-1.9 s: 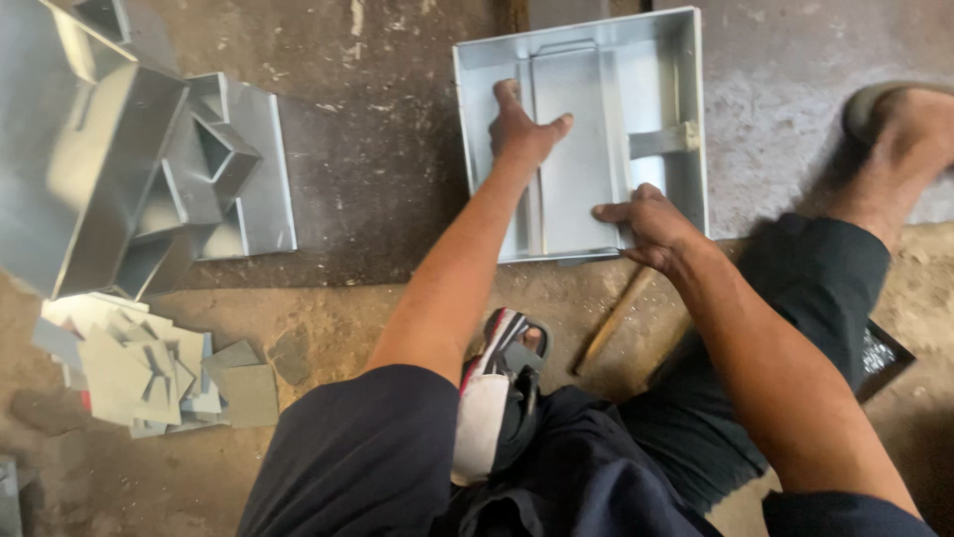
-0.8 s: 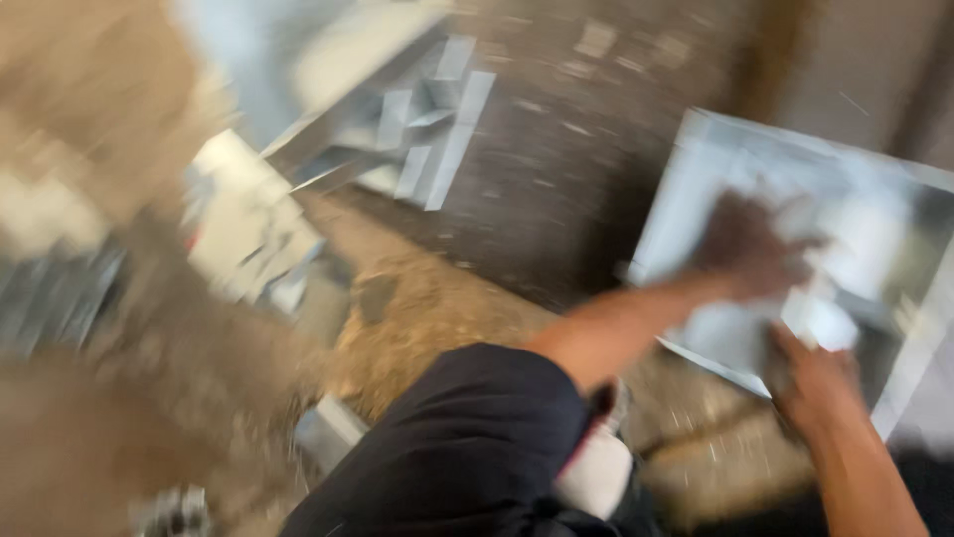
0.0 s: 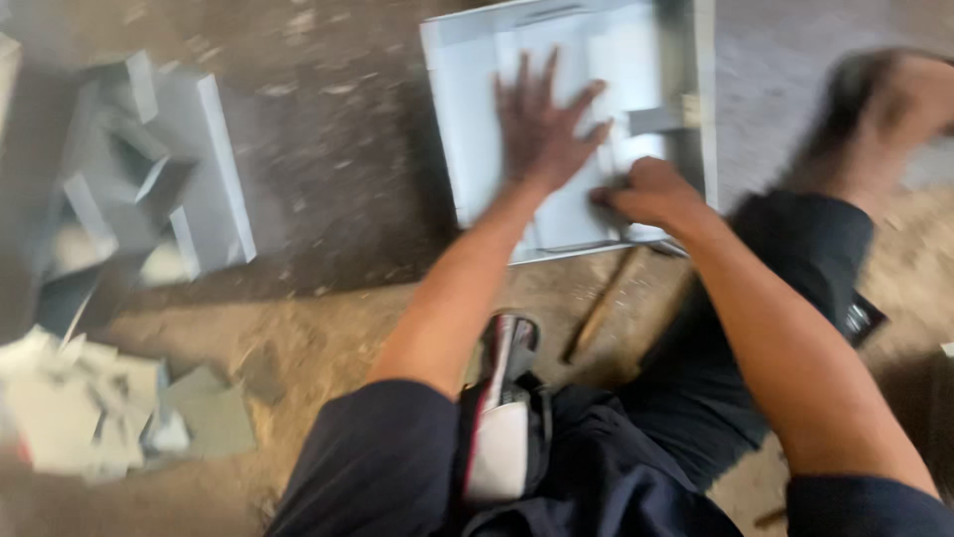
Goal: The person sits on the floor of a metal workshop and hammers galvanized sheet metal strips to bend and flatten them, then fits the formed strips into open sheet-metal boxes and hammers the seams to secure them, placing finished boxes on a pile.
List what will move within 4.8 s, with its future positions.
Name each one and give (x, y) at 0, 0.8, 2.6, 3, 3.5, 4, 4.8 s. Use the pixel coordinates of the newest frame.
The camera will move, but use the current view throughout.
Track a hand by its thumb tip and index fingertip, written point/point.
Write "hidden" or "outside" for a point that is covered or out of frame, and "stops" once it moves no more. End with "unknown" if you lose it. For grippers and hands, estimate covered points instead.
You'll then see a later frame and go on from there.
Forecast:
wooden-handled hammer: (602, 304) (602, 304) (697, 286) (670, 212) (668, 205) (655, 216) (678, 269)
left hand: (606, 129)/(598, 89) (611, 147)/(602, 99) (570, 104)/(585, 68) (591, 120)/(596, 94) (584, 123)/(590, 97) (583, 123)/(590, 99) (585, 131)/(588, 104)
right hand: (599, 196)/(635, 192) (598, 199)/(627, 171) (662, 304)/(657, 340) (665, 239)/(647, 279) (660, 234)/(645, 278) (655, 246)/(642, 291) (670, 309)/(677, 327)

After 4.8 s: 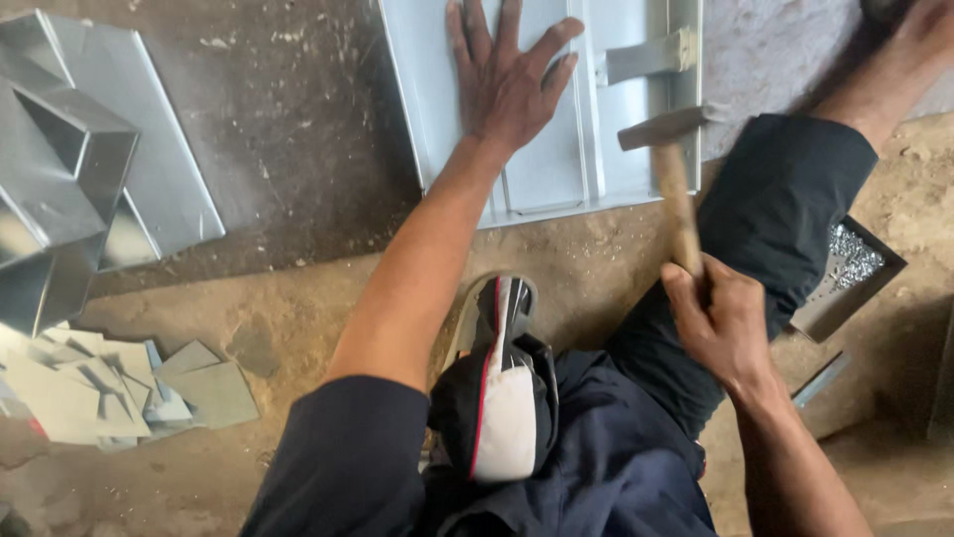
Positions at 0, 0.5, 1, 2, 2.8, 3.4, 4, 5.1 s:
open galvanized sheet-metal box: (544, 72) (544, 72) (544, 72) (544, 72) (544, 72) (544, 72) (549, 62) (558, 98)
wooden-handled hammer: (678, 216) (794, 174) (707, 188) (616, 284) (610, 295) stops
left hand: (571, 61)/(573, 27) (574, 66)/(575, 32) (575, 69)/(572, 38) (594, 142)/(577, 40) (442, 315)/(444, 315) (392, 297)/(401, 298) (535, 218)/(554, 178) (511, 205)/(533, 196)
right hand: (669, 262)/(676, 280) (770, 151)/(733, 175) (678, 174)/(660, 181) (591, 242)/(609, 243) (795, 265)/(790, 255) (856, 251)/(856, 248) (578, 232)/(586, 223) (589, 192)/(605, 175)

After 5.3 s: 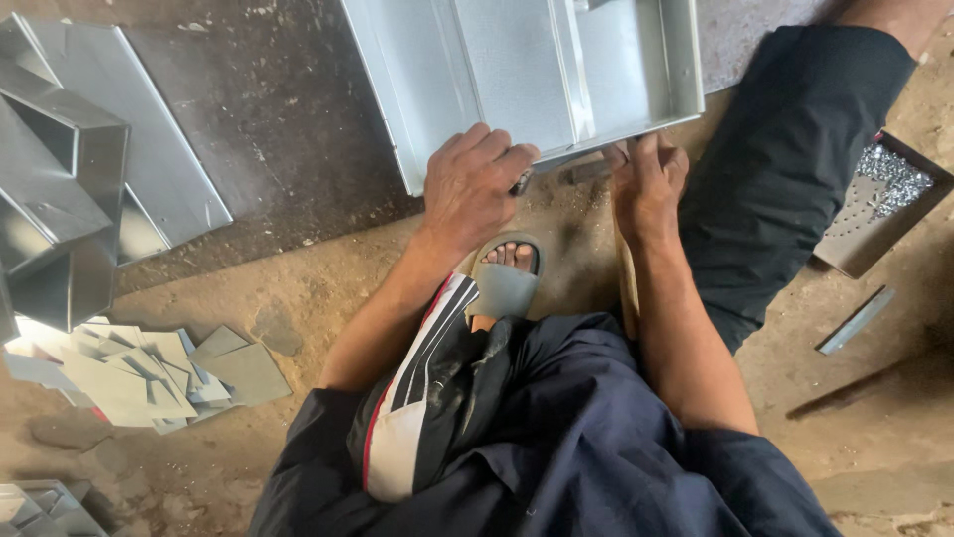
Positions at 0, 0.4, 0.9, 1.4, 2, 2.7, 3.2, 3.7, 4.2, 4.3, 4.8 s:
open galvanized sheet-metal box: (525, 33) (522, 34) (505, 12) (505, 12) (505, 12) (505, 12) (505, 12) (511, 1) (553, 17) (559, 27) (576, 41)
wooden-handled hammer: (622, 246) (622, 246) (658, 268) (690, 178) (702, 172) (736, 176) (626, 220) (623, 228) stops
dark steel punch: (520, 180) (515, 179) (592, 106) (590, 92) (596, 92) (597, 106) (584, 44) (469, 175) (522, 180) (526, 191) (539, 195)
left hand: (514, 165)/(531, 152) (514, 177)/(523, 157) (592, 111)/(606, 79) (594, 114)/(605, 86) (595, 101)/(604, 98) (596, 101)/(614, 87) (593, 70)/(588, 44) (453, 172)/(467, 158) (519, 179)/(520, 165) (524, 178)/(523, 169) (546, 180)/(536, 175)
right hand: (640, 141)/(635, 118) (641, 147)/(641, 121) (634, 284)/(652, 290) (688, 217)/(676, 256) (708, 218)/(697, 264) (728, 245)/(714, 273) (644, 222)/(663, 217) (829, 182)/(826, 190) (906, 203)/(885, 198) (863, 190)/(858, 185) (576, 176)/(576, 166)

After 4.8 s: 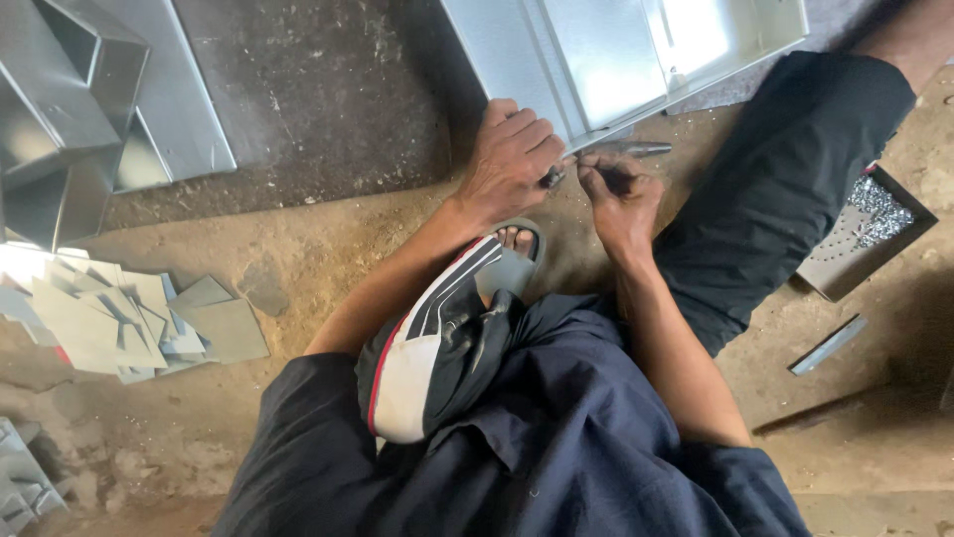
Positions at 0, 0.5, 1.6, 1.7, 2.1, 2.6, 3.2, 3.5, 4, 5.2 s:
open galvanized sheet-metal box: (614, 21) (628, 30) outside outside (611, 7) stops
wooden-handled hammer: (619, 224) (619, 224) (619, 224) (619, 224) (619, 224) (689, 234) (805, 270) (656, 213) (658, 213) (877, 306)
dark steel punch: (552, 176) (548, 165) (565, 48) (573, 47) (573, 103) (591, 115) (602, 119) (594, 122) (590, 121) (605, 117)
left hand: (560, 163)/(552, 156) (569, 150)/(561, 145) (584, 78)/(585, 53) (572, 73)/(596, 51) (557, 106)/(599, 98) (576, 108)/(598, 117) (591, 113)/(597, 119) (587, 101)/(596, 119) (575, 110)/(590, 117) (590, 109)/(604, 112)
right hand: (585, 169)/(587, 159) (589, 137)/(594, 126) (634, 116)/(634, 105) (630, 120)/(632, 105) (615, 165)/(641, 154) (655, 278)/(666, 290) (729, 282)/(704, 287) (667, 242)/(664, 253) (658, 252)/(658, 273) (790, 294)/(766, 312)

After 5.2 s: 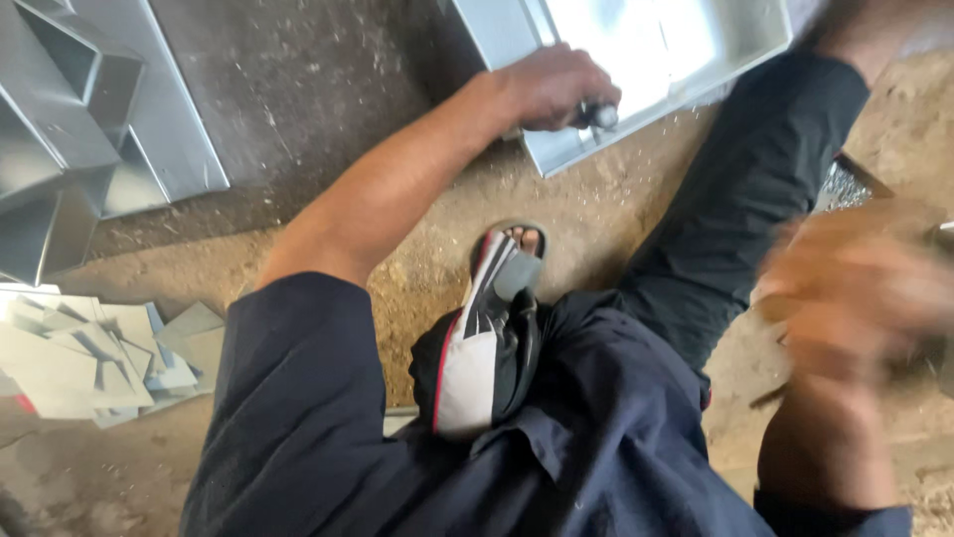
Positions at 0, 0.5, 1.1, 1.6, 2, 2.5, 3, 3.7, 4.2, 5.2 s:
open galvanized sheet-metal box: (614, 30) (614, 30) (598, 40) (585, 32) (573, 15) (564, 28) (564, 28) (548, 38) (569, 40) (552, 43)
wooden-handled hammer: (879, 261) (678, 250) (606, 246) stops
dark steel punch: (598, 115) (610, 41) (514, 139) (445, 210) (425, 124) (344, 136) (444, 194) (550, 169) (562, 147) (546, 172)
left hand: (583, 109)/(597, 111) (615, 85)/(621, 51) (463, 125)/(486, 125) (481, 188)/(476, 192) (461, 109)/(447, 127) (376, 118)/(370, 105) (480, 171)/(483, 166) (533, 163)/(555, 144) (546, 140)/(565, 125) (549, 167)/(559, 146)
right hand: (797, 260)/(773, 281) (667, 268)/(662, 302) (768, 145)/(782, 129) outside (701, 22)/(727, 16) (825, 178)/(833, 168) (810, 206)/(814, 205) (606, 181)/(609, 174) (599, 135)/(602, 127) (662, 143)/(655, 124)

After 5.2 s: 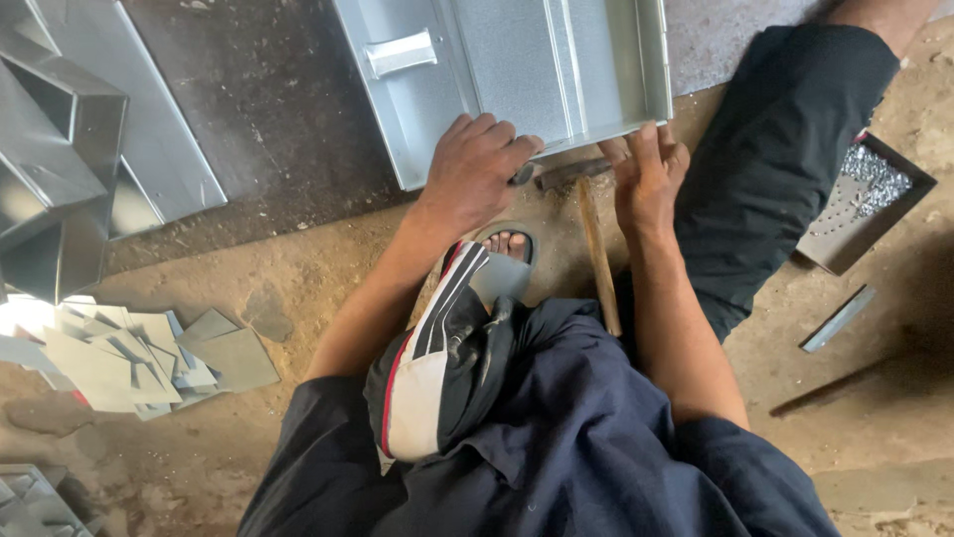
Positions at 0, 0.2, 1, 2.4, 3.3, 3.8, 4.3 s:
open galvanized sheet-metal box: (504, 42) (498, 19) (498, 19) (498, 19) (498, 19) outside outside
wooden-handled hammer: (595, 246) (597, 243) (666, 182) (677, 181) (644, 249) stops
dark steel punch: (522, 173) (488, 92) (591, 98) (603, 109) (446, 210) (440, 146) (501, 140)
left hand: (525, 167)/(533, 146) (537, 92)/(527, 95) (595, 112)/(605, 95) (588, 105)/(603, 103) (484, 199)/(487, 193) (479, 140)/(477, 128) (536, 144)/(534, 130)
right hand: (649, 134)/(645, 112) (589, 204)/(610, 191) (684, 225)/(674, 258) (706, 247)/(705, 272) (813, 193)/(803, 198) (857, 163)/(838, 163) outside

